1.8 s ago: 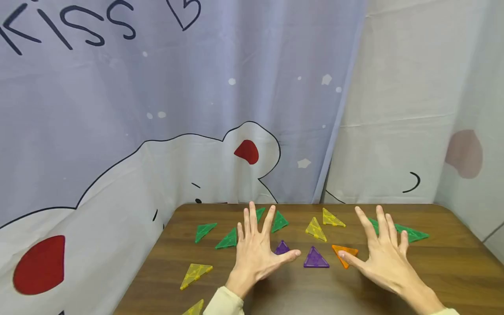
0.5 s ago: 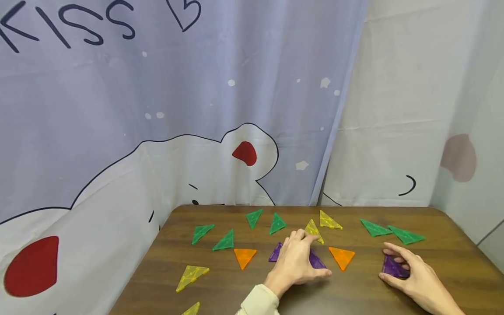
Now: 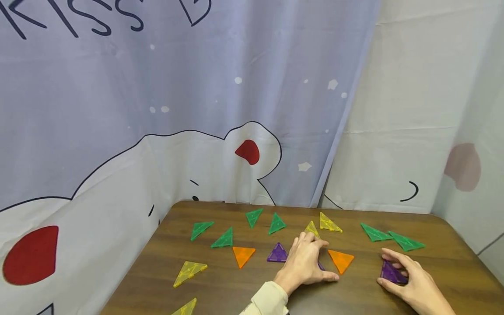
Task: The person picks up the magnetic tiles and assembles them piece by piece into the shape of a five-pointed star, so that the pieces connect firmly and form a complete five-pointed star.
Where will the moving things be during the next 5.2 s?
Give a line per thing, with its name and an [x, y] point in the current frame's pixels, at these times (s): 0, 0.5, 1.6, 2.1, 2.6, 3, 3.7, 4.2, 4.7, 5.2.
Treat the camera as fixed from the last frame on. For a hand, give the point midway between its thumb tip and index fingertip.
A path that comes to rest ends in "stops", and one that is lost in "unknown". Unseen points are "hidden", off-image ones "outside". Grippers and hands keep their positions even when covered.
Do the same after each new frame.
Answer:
purple triangle tile: [391, 274] [387, 273] [369, 269] [367, 271] stops
orange triangle tile: [341, 260] [342, 260] [350, 261] stops
purple triangle tile: [320, 266] [320, 266] [320, 266] [320, 266] [320, 266] [320, 266] [312, 264] [316, 266] [329, 270] [335, 270]
left hand: [330, 258] [333, 260] [347, 262] [349, 263] [348, 260] [328, 239] [304, 260] [311, 260] [325, 263] [331, 264]
right hand: [372, 264] [369, 263] [352, 259] [350, 262] stops

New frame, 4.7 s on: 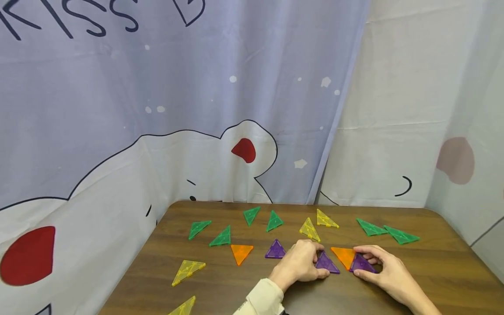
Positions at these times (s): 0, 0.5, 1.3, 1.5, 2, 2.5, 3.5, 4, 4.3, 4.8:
purple triangle tile: [276, 251] [276, 251] [276, 251] [276, 251] [276, 251] [276, 251] [278, 252] [282, 260] [289, 266] [295, 267]
left hand: [322, 259] [328, 259] [329, 257] [330, 257] [329, 258] [329, 258] [274, 249] [270, 251] [278, 259] [283, 259]

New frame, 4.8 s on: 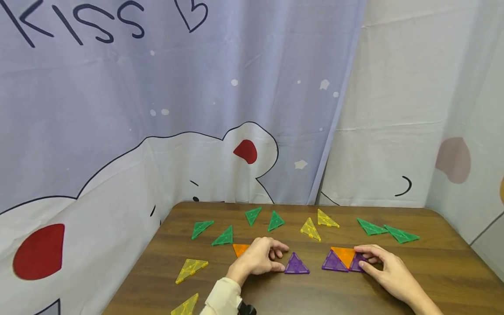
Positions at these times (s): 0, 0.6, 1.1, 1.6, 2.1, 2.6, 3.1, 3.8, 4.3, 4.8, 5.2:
purple triangle tile: [296, 265] [303, 271] [315, 283] [332, 293] [344, 294] [359, 291] [365, 289] [365, 283] stops
left hand: [284, 258] [294, 268] [305, 276] [320, 285] [333, 285] [346, 282] [351, 280] [353, 274] [349, 265] [308, 248] [258, 244]
right hand: [351, 254] [353, 254] [355, 252] stops

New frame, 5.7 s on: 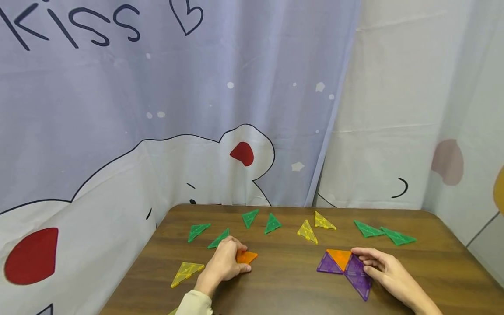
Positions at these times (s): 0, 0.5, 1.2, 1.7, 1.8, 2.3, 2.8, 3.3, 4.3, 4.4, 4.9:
orange triangle tile: [247, 257] [262, 267] [310, 280] [327, 278] [328, 278] [329, 279] [330, 282] [327, 290] stops
left hand: [246, 257] [259, 269] [306, 279] [322, 276] [323, 276] [324, 276] stops
right hand: [352, 256] [353, 256] [349, 257] [348, 258] [348, 258] [348, 258] [347, 258] [343, 261] [388, 234] [390, 232] [387, 228]

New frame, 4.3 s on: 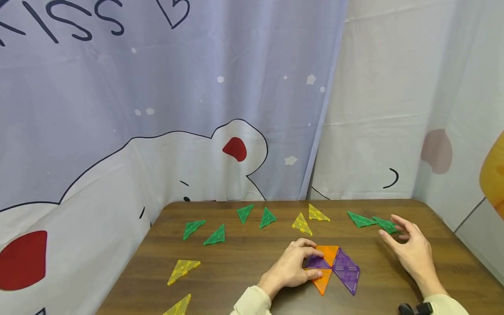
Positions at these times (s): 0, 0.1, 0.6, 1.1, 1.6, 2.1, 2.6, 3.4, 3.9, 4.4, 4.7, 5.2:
green triangle tile: [361, 220] [361, 220] [361, 220] [361, 220] [361, 220] [365, 223] [365, 222] [367, 222] [372, 224] stops
left hand: [319, 263] [319, 263] [319, 263] [329, 233] [344, 217] [362, 224] [361, 229] [357, 229] [358, 230] [336, 210] [300, 215] [294, 227]
right hand: [380, 224] [382, 221] [379, 217] [383, 221] [384, 220] [383, 219] [380, 222] [373, 223] [373, 224] [372, 223] [370, 223] [372, 213]

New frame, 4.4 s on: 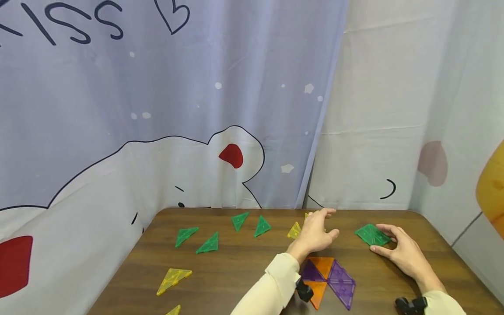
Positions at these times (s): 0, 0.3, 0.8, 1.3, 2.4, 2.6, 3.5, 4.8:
yellow triangle tile: [308, 215] [308, 215] [308, 215] [308, 215] [314, 229] [315, 233] [327, 242] [326, 239]
left hand: [332, 220] [296, 224] [289, 237] [292, 238] [293, 240] [293, 241] [292, 241] [292, 236]
right hand: [368, 235] [367, 234] [369, 224] [326, 225] [318, 231] [318, 235] [317, 242] [320, 233]

